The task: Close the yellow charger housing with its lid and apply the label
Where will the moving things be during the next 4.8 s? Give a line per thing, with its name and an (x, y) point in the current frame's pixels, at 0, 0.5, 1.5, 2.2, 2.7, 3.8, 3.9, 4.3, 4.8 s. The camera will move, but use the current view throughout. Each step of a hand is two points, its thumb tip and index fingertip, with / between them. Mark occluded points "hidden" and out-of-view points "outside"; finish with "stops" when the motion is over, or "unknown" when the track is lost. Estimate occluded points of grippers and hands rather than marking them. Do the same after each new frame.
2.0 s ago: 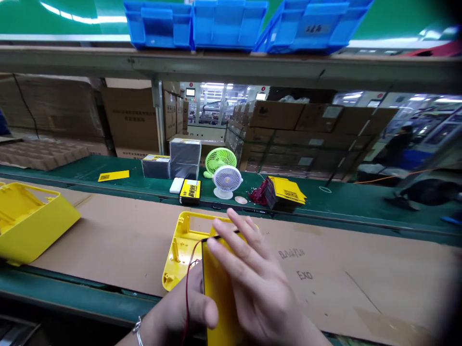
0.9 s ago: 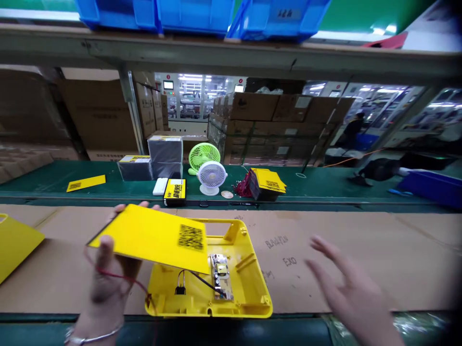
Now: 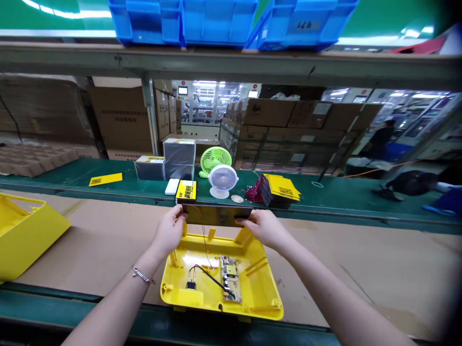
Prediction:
yellow charger housing: (220, 272) (220, 272) (234, 275) (233, 273) (229, 259) (220, 247) (220, 246) (221, 250) (249, 261)
yellow lid panel with QR code: (217, 214) (214, 221) (209, 229) (211, 229) (225, 220) (220, 233) (220, 233) (220, 234) (237, 234)
yellow and black printed label: (186, 189) (186, 189) (186, 189) (186, 189) (186, 189) (190, 186) (190, 187) (179, 186) (202, 259)
left hand: (188, 213)/(193, 209) (198, 219)/(205, 215) (196, 217)/(196, 222) (189, 223)/(195, 220) (178, 235)/(191, 234) (195, 195)/(189, 187) (194, 202)/(188, 190) (174, 189)/(175, 187) (182, 213)/(179, 193)
right hand: (239, 220)/(237, 222) (230, 223)/(216, 205) (210, 223)/(209, 225) (222, 232)/(218, 229) (264, 239)/(254, 236) (231, 209)/(228, 216) (230, 209)/(229, 216) (230, 210)/(229, 219) (244, 212)/(238, 205)

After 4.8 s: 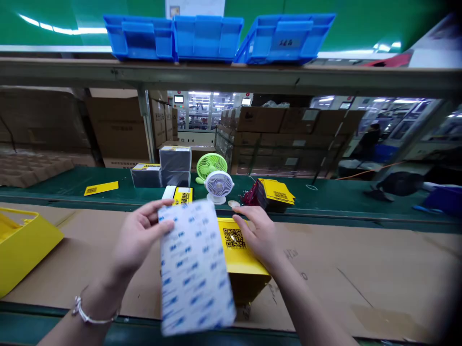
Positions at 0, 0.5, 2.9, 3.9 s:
yellow charger housing: (242, 267) (219, 271) stops
yellow lid panel with QR code: (231, 240) (208, 238) (208, 238) hidden
yellow and black printed label: (195, 267) (206, 326) (176, 259) (216, 242)
white and blue label backing paper: (195, 267) (208, 326) hidden hidden
left hand: (175, 221)/(172, 200) (220, 282)/(218, 253) (147, 218)/(191, 208) (207, 271)/(209, 232)
right hand: (237, 218)/(231, 212) (222, 266)/(224, 270) (257, 313)/(269, 296) (250, 259)/(246, 243)

